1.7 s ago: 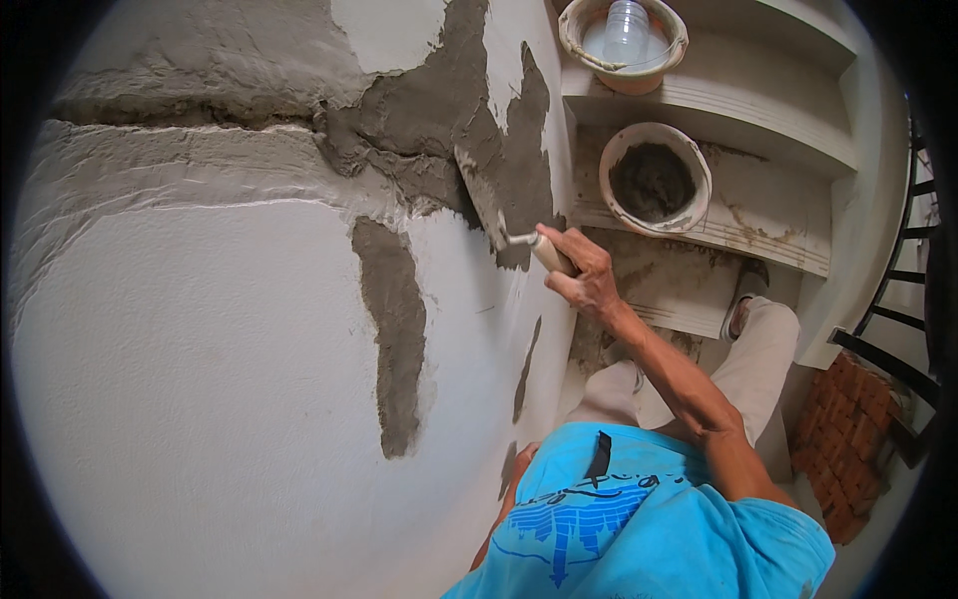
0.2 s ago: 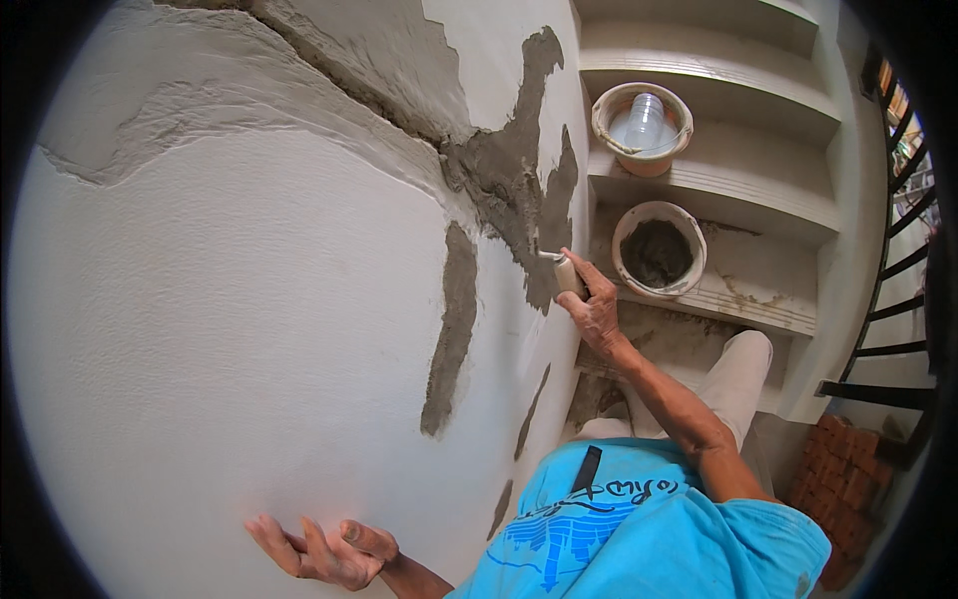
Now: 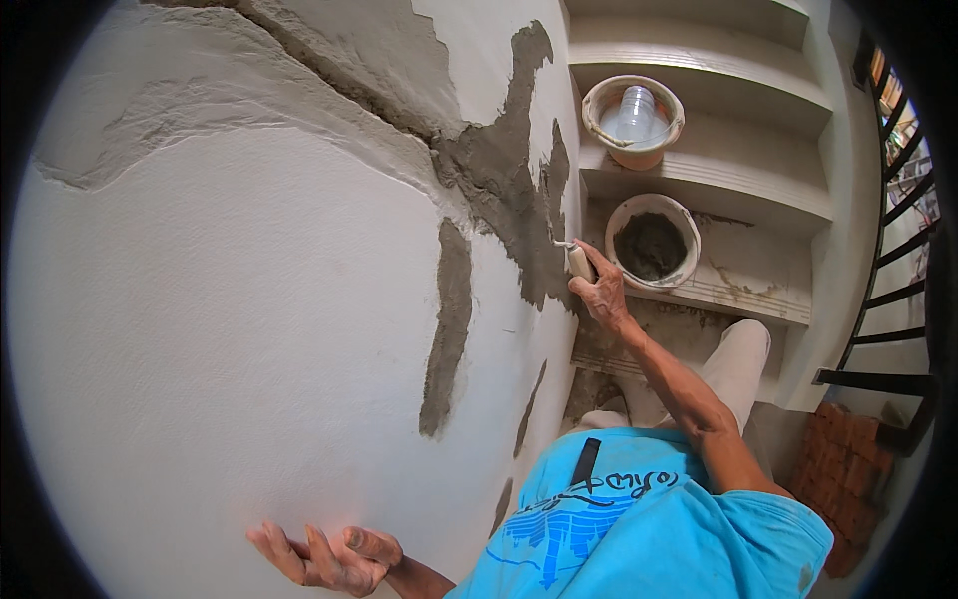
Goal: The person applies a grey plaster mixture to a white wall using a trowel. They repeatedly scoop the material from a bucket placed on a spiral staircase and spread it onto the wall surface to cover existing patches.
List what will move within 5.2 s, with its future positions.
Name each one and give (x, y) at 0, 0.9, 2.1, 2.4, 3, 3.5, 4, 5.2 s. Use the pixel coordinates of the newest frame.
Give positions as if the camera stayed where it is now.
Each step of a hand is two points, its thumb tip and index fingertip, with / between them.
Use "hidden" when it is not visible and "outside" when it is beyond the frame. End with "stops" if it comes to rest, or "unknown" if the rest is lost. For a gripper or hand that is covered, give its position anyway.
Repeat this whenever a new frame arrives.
pointed metal trowel with wooden handle: (552, 235) (535, 231) (519, 253) (544, 232) (530, 234) (515, 242) (509, 248) (534, 265)
right hand: (577, 281)/(576, 240) (563, 277)/(563, 235) (560, 306)/(553, 263) (564, 286)/(567, 249) (554, 289)/(556, 246) (552, 295)/(548, 250) (553, 297)/(547, 249) (568, 311)/(565, 272)

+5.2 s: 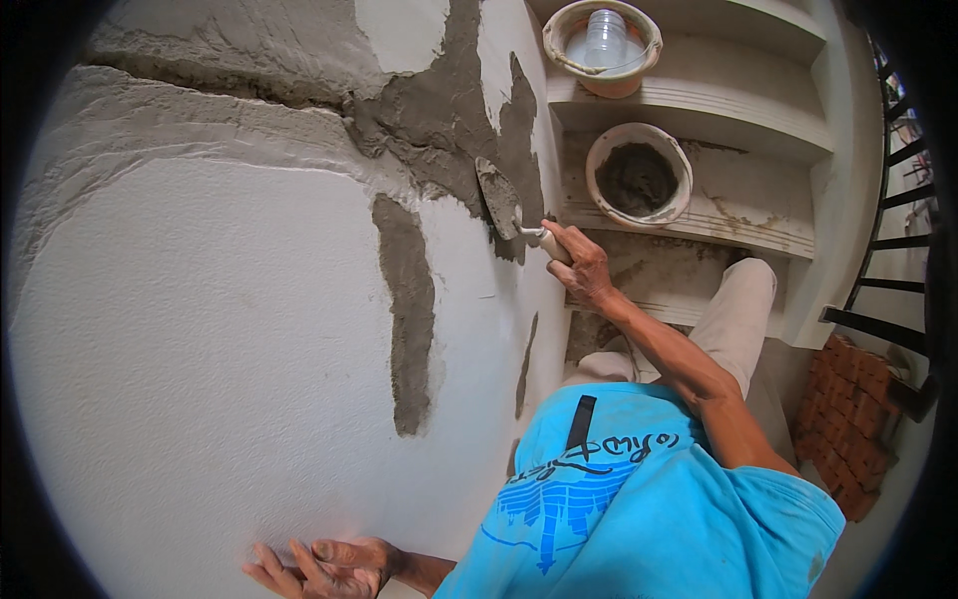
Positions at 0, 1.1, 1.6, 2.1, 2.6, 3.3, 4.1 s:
pointed metal trowel with wooden handle: (509, 216) (469, 199) (469, 193) (495, 204) (487, 200) (550, 159) (531, 115)
left hand: (308, 549)/(290, 534) (308, 546)/(290, 535) (308, 547)/(294, 533) (308, 547)/(293, 535) (308, 546)/(290, 530) (277, 521)/(224, 522) (259, 510)/(193, 523)
right hand: (553, 262)/(545, 220) (525, 250)/(513, 200) (525, 250)/(513, 198) (539, 262)/(531, 214) (533, 260)/(527, 210) (575, 213)/(577, 176) (554, 157)/(555, 131)

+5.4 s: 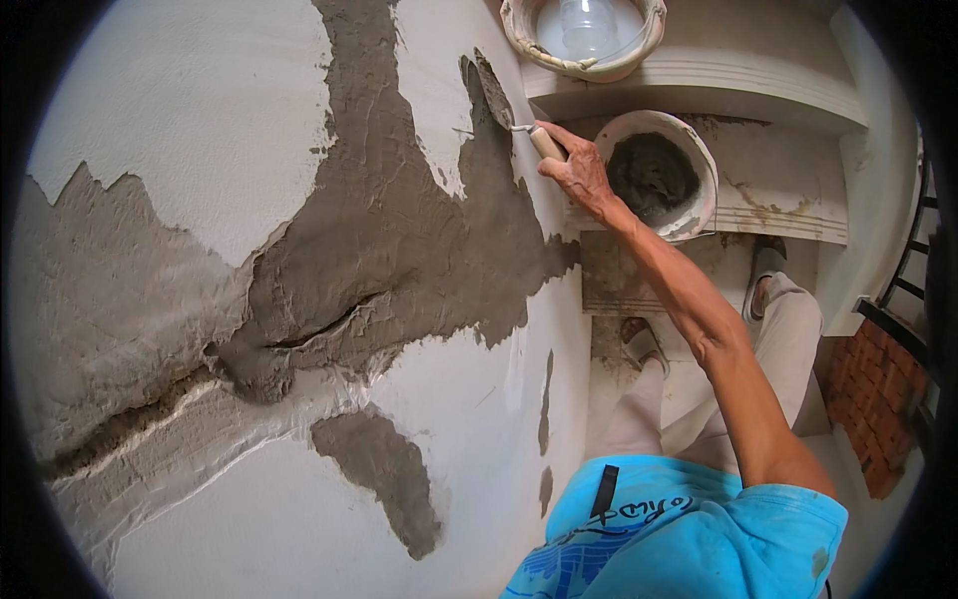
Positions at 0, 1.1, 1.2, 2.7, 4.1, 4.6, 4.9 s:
pointed metal trowel with wooden handle: (504, 117) (509, 119) (508, 115) (503, 117) (510, 149) (504, 130) (509, 115)
right hand: (545, 169)/(540, 129) (557, 171)/(547, 128) (555, 168)/(544, 124) (554, 167)/(540, 122) (572, 189)/(548, 143) (554, 178)/(540, 133) (553, 168)/(543, 121)

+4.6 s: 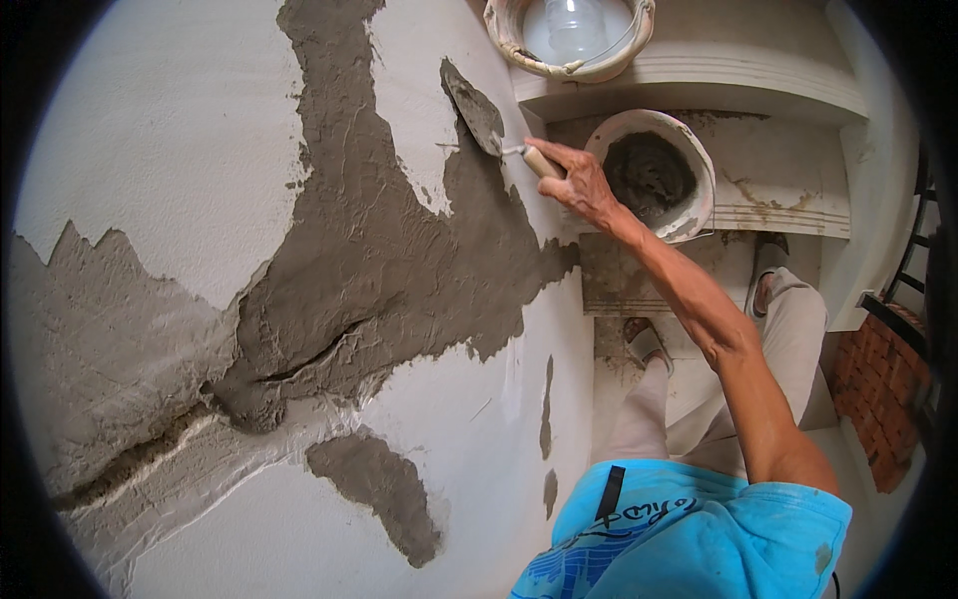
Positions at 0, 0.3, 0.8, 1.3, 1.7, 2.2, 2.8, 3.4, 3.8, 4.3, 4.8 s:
pointed metal trowel with wooden handle: (493, 138) (496, 123) (508, 166) (498, 147) (509, 149) (507, 156) (505, 148) (500, 140) (509, 164) (512, 203) (503, 168)
right hand: (545, 185)/(529, 139) (544, 175)/(532, 127) (557, 217)/(545, 171) (538, 201)/(534, 159) (549, 202)/(546, 159) (544, 205)/(544, 166) (538, 198)/(538, 168) (535, 195)/(534, 155) (548, 217)/(544, 171) (556, 256)/(546, 209) (542, 217)/(539, 176)

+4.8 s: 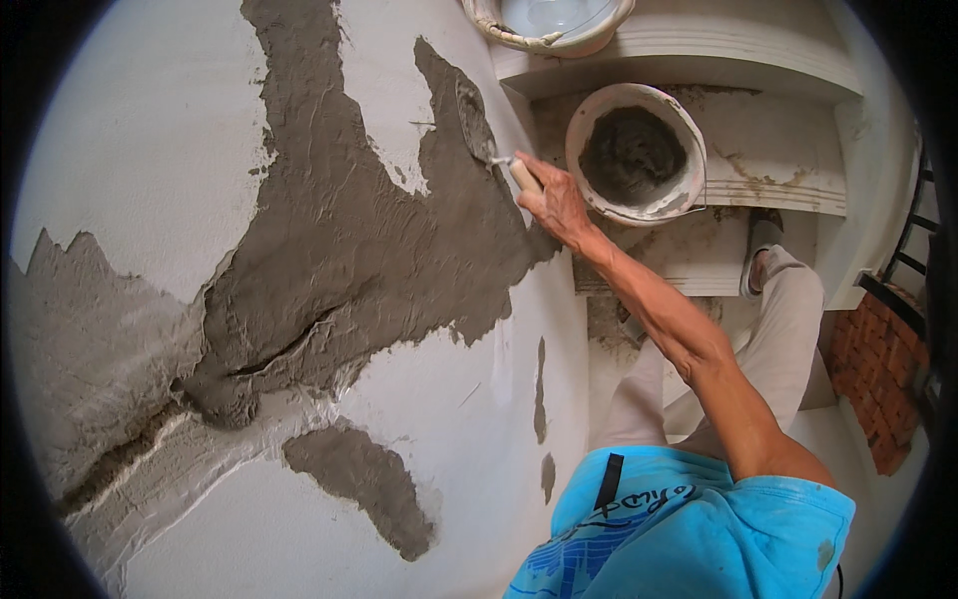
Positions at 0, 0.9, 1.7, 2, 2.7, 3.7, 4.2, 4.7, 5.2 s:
pointed metal trowel with wooden handle: (484, 147) (502, 142) (484, 157) (486, 138) (475, 137) (502, 167) (500, 209) (497, 176) (494, 170)
right hand: (525, 195)/(521, 154) (532, 197)/(533, 157) (529, 206)/(524, 164) (528, 192)/(522, 150) (528, 186)/(515, 140) (549, 222)/(539, 176) (543, 257)/(535, 214) (535, 227)/(533, 186) (537, 224)/(529, 183)

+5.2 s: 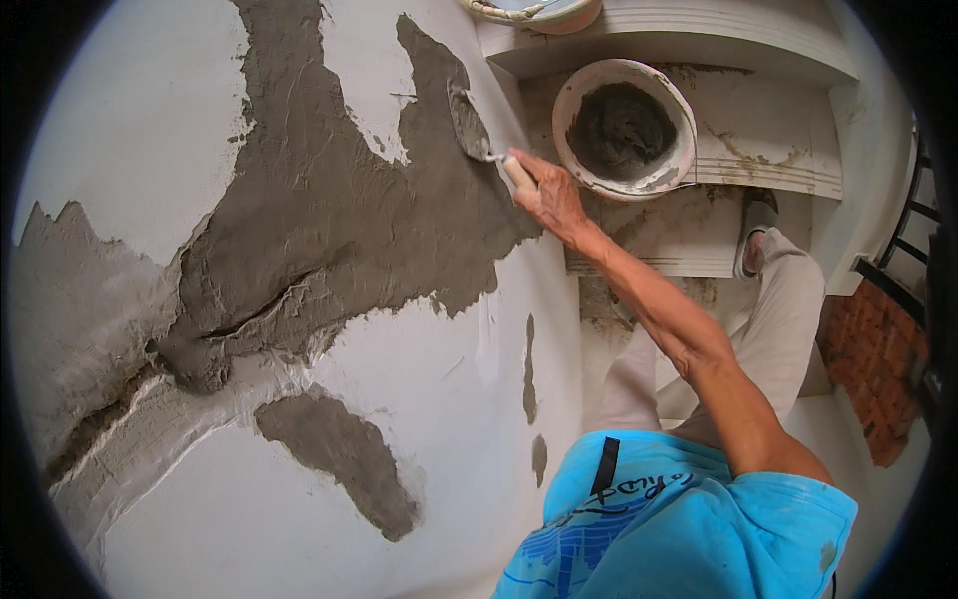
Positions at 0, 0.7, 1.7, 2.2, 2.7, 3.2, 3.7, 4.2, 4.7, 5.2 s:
pointed metal trowel with wooden handle: (479, 145) (489, 176) (497, 177) (489, 168) (487, 167) (489, 187) (480, 215) (492, 244) (477, 266) (451, 267)
right hand: (522, 199)/(514, 158) (525, 220)/(522, 178) (533, 217)/(529, 187) (526, 209)/(523, 189) (528, 208)/(525, 186) (529, 228)/(523, 191) (528, 254)/(520, 210) (535, 287)/(529, 244) (525, 313)/(515, 266) (509, 323)/(492, 271)

